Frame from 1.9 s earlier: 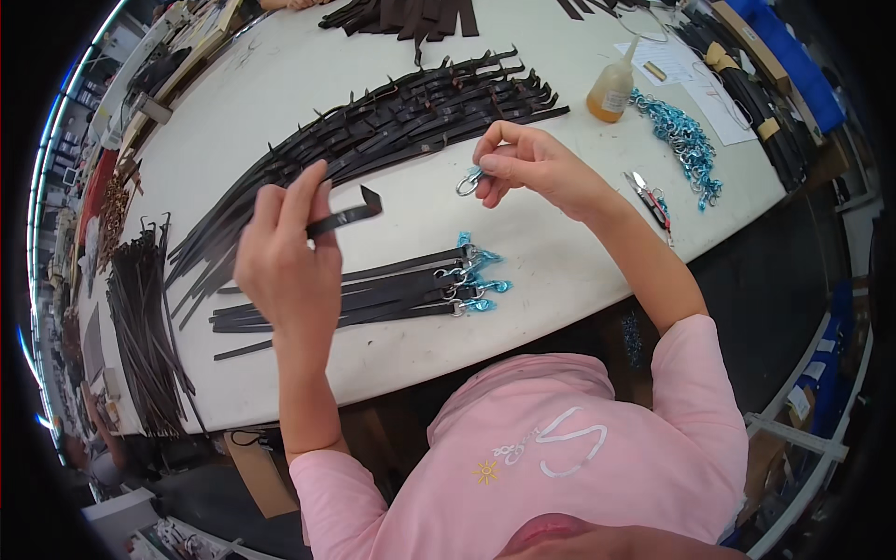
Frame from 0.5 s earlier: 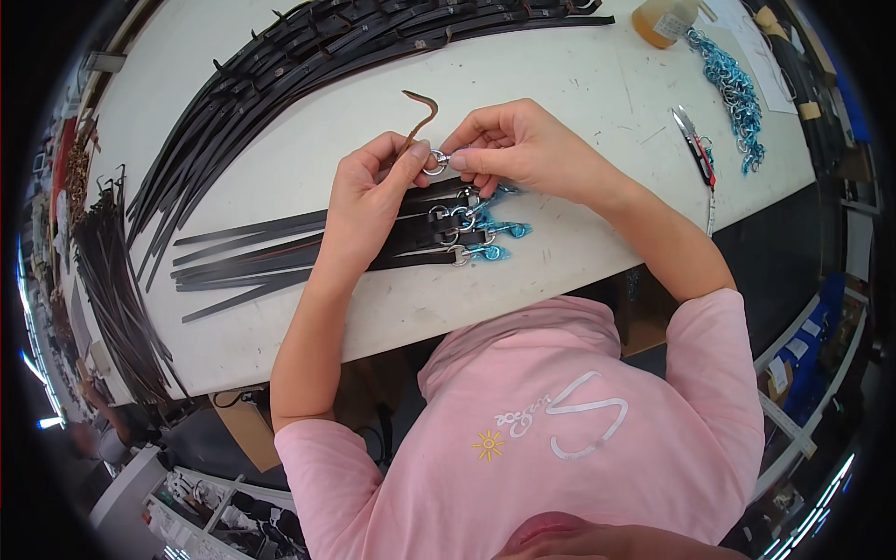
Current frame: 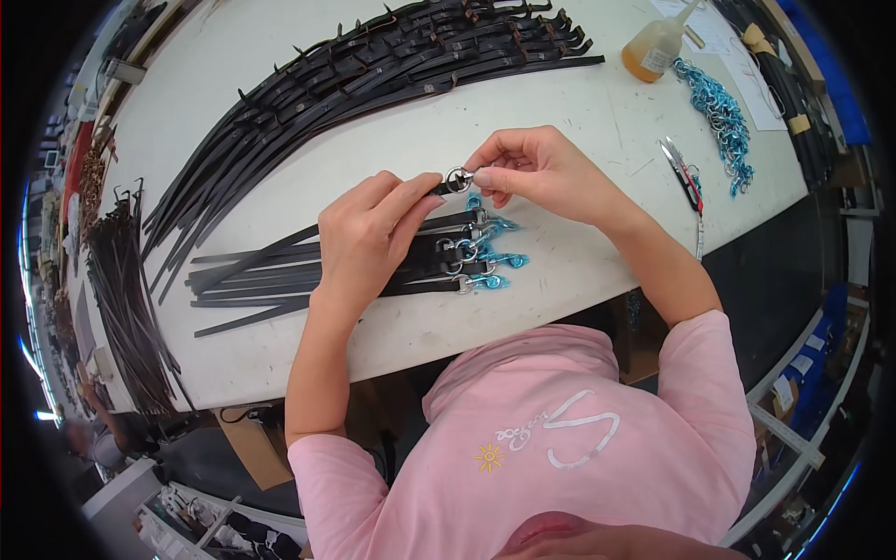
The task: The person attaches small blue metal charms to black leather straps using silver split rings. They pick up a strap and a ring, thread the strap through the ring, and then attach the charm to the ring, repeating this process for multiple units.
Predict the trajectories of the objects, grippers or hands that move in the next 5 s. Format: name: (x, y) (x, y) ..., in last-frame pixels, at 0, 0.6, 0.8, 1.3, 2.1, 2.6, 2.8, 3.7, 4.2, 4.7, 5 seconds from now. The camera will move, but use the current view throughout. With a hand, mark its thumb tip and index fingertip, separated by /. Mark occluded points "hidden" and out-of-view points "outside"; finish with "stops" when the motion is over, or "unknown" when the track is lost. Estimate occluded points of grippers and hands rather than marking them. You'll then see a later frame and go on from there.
black leather strap: (311, 234) (328, 236) (331, 235) (330, 233) (342, 240) (321, 239) (327, 231) (334, 235) stops
blue metal clasp with silver ring: (462, 179) (456, 191) (457, 192) (460, 196) hidden hidden hidden (498, 179) stops
left hand: (431, 200)/(428, 178) (449, 212)/(444, 177) (446, 210)/(442, 176) (449, 213)/(446, 180) (483, 224)/(481, 185) (451, 217)/(447, 194) (448, 215)/(445, 195) (444, 209)/(446, 192) (447, 211)/(447, 192) (453, 213)/(450, 188) (455, 211)/(452, 198)
right hand: (477, 178)/(468, 174) (471, 181)/(459, 188) (470, 179)/(459, 187) (471, 189)/(463, 192) (467, 205)/(469, 217) (466, 200)/(469, 205) (466, 202)/(466, 208) (464, 199)/(467, 203) (465, 200)/(468, 205) stops

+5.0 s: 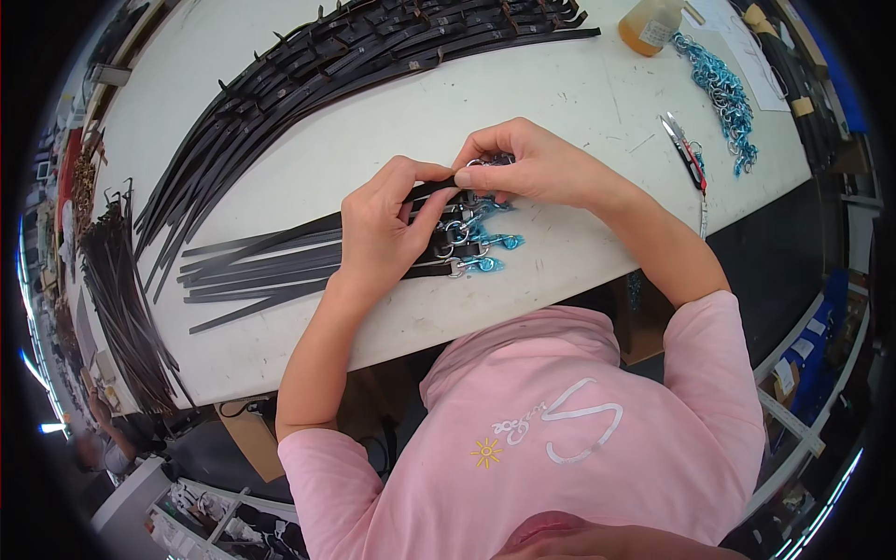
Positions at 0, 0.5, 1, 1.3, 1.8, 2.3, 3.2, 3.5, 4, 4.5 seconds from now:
black leather strap: (325, 224) (322, 226) (322, 223) (320, 224) (321, 221) (324, 217) (322, 206) stops
blue metal clasp with silver ring: (486, 162) (486, 160) (483, 166) (477, 166) (481, 167) (481, 161) (492, 140) (494, 144) stops
left hand: (444, 191)/(440, 178) (439, 190)/(434, 177) (441, 192)/(437, 180) (441, 190)/(436, 177) (440, 189)/(437, 178) (442, 189)/(438, 173) (447, 170)/(441, 154) (449, 173)/(444, 159) (448, 176)/(443, 162) (446, 176)/(439, 165)
right hand: (460, 182)/(459, 184) (468, 174)/(461, 176) (471, 181)/(462, 179) (466, 181)/(466, 175) (458, 182)/(461, 184) (458, 177)/(468, 181) (467, 154)/(472, 157) (471, 161)/(475, 162) stops

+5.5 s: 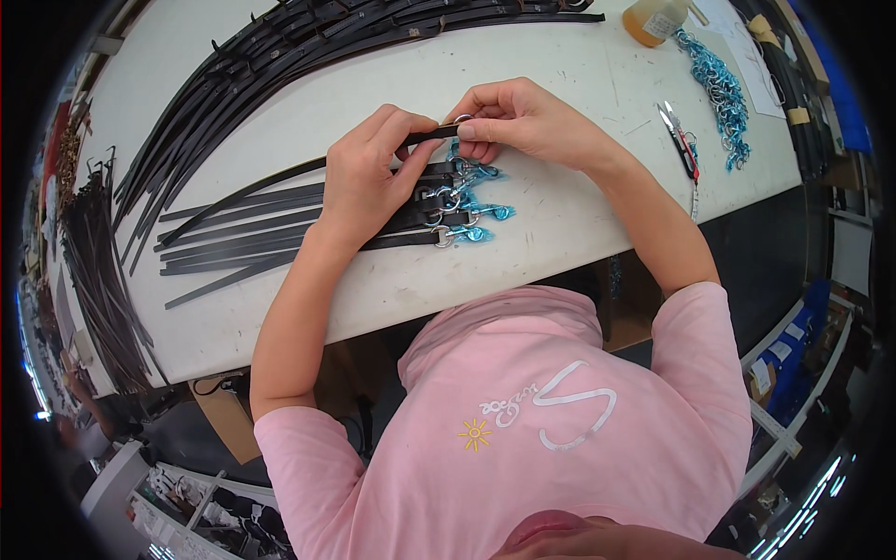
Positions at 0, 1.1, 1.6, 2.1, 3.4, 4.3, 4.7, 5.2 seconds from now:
blue metal clasp with silver ring: (469, 120) (481, 124) (480, 122) (478, 125) (475, 120) (489, 125) (491, 130) (486, 119)
left hand: (432, 143)/(428, 128) (438, 148)/(435, 131) (437, 147)/(437, 129) (438, 149)/(436, 131) (434, 141)/(430, 126) (433, 152)/(432, 136) (431, 149)/(431, 148) (425, 136)/(423, 137)
right hand: (459, 127)/(448, 129) (461, 138)/(466, 138) (460, 137)/(463, 134) (455, 137)/(458, 141) (459, 131)/(463, 127) (464, 138)/(469, 142) (463, 145)/(470, 150) (456, 134)/(464, 138)

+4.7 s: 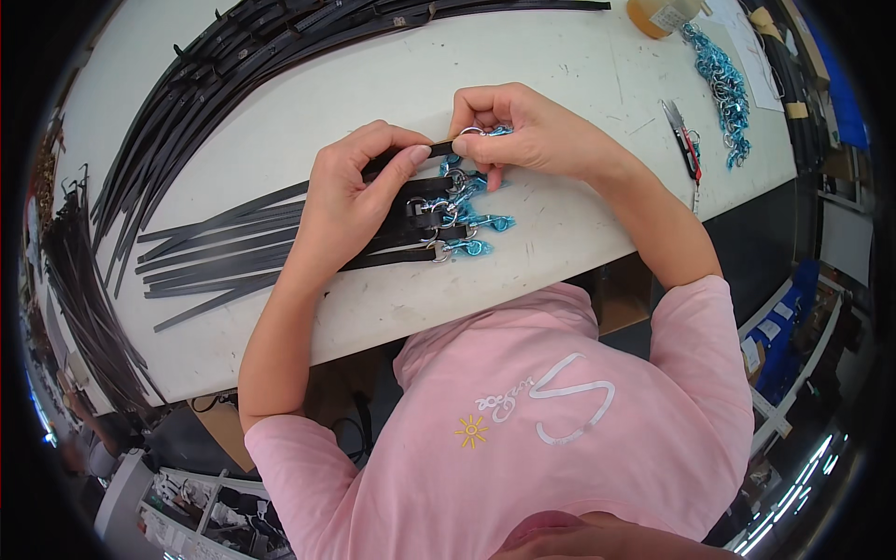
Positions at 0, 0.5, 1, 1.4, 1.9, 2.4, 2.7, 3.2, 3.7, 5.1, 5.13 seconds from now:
black leather strap: (294, 190) (289, 179) (289, 180) (289, 181) (288, 182) (288, 183) (288, 186) (285, 186) (286, 187) (283, 176) (283, 176)
blue metal clasp with silver ring: (487, 132) (482, 120) (481, 119) (481, 119) (480, 122) (479, 123) (476, 121) (474, 119) (476, 124) (468, 114) (465, 114)
right hand: (456, 150)/(464, 154) (450, 139)/(458, 140) (450, 137)/(456, 140) (450, 136)/(457, 138) (449, 138)/(458, 137) (451, 140)/(460, 139) (452, 138)/(458, 138) (451, 138)/(456, 138) (450, 137)/(455, 138) (443, 129)/(446, 132) (442, 129)/(444, 132)

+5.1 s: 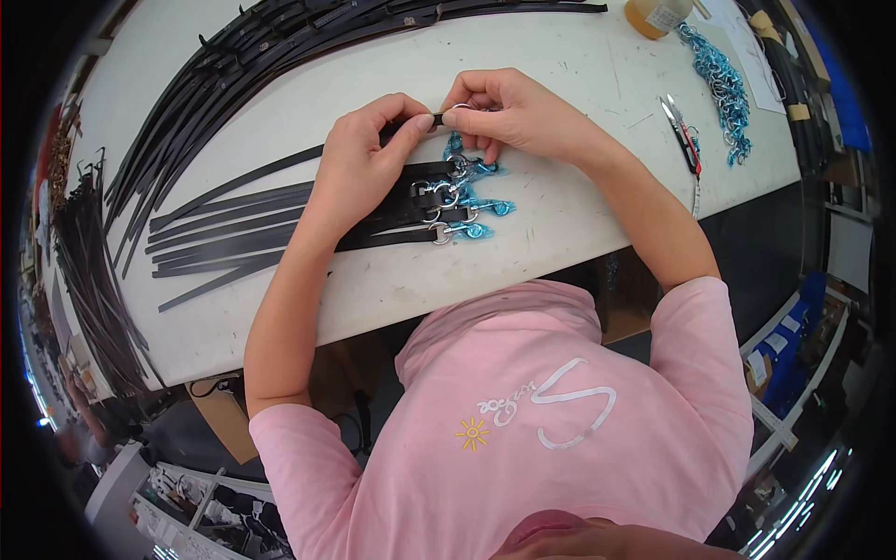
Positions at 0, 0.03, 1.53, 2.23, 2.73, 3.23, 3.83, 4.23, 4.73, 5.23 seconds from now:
black leather strap: (297, 160) (296, 159) (290, 166) (288, 168) (289, 167) (278, 166) (286, 165) (293, 173) (247, 181) (252, 239)
blue metal clasp with silver ring: (473, 108) (470, 107) (470, 105) (470, 103) (469, 103) (460, 109) (471, 117) (466, 135) stops
left hand: (429, 121)/(425, 126) (426, 121)/(423, 126) (422, 120)/(421, 133) (414, 123)/(412, 136) (412, 122)/(413, 131) (409, 137)/(408, 116) (417, 147)/(417, 130) (420, 160)/(421, 142) (385, 142)/(379, 139) (220, 107)/(211, 94)
right hand: (449, 121)/(452, 125) (448, 120)/(450, 124) (450, 116)/(450, 122) (448, 116)/(447, 119) (447, 117)/(446, 120) (450, 117)/(444, 121) (442, 132)/(447, 140) (442, 143)/(454, 144) (443, 142)/(447, 139) (459, 108)/(450, 111)

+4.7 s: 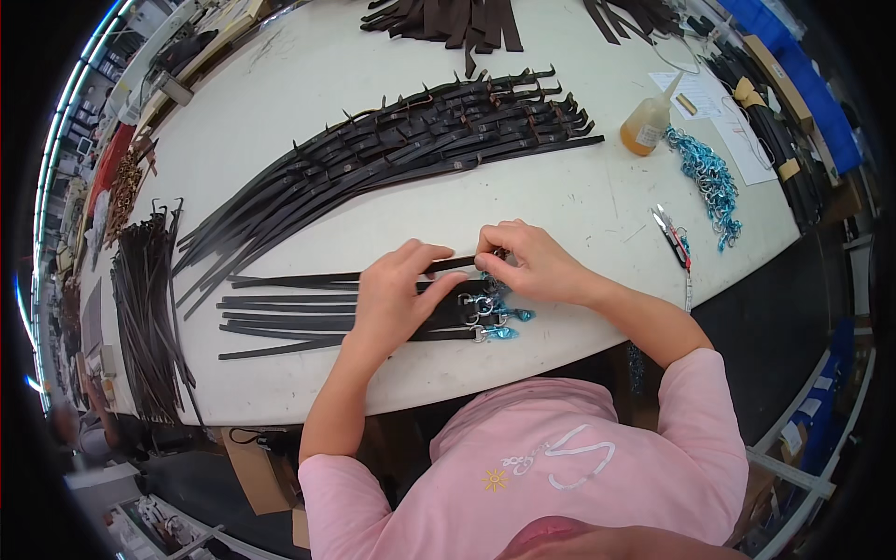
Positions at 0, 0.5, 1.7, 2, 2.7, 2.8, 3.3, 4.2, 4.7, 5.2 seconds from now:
black leather strap: (350, 277) (346, 317) (346, 317) (346, 317) hidden hidden hidden hidden hidden hidden
black leather strap: hidden hidden (352, 282) (349, 278) (341, 308) stops
blue metal clasp with silver ring: hidden hidden (734, 156) (518, 203) (497, 249) (495, 251) stops
left hand: (438, 263)/(434, 260) (304, 208)/(298, 196) (445, 261)/(450, 245) (437, 264)/(443, 243) (448, 267)/(457, 270) (449, 267)/(458, 271) (451, 269)/(457, 275) (451, 266)/(455, 274) (447, 269)/(451, 271) (452, 274)/(456, 274)
right hand: (481, 265)/(484, 263) (492, 239)/(486, 240) (746, 141)/(739, 139) (512, 186)/(504, 196) (469, 266)/(479, 267) stops

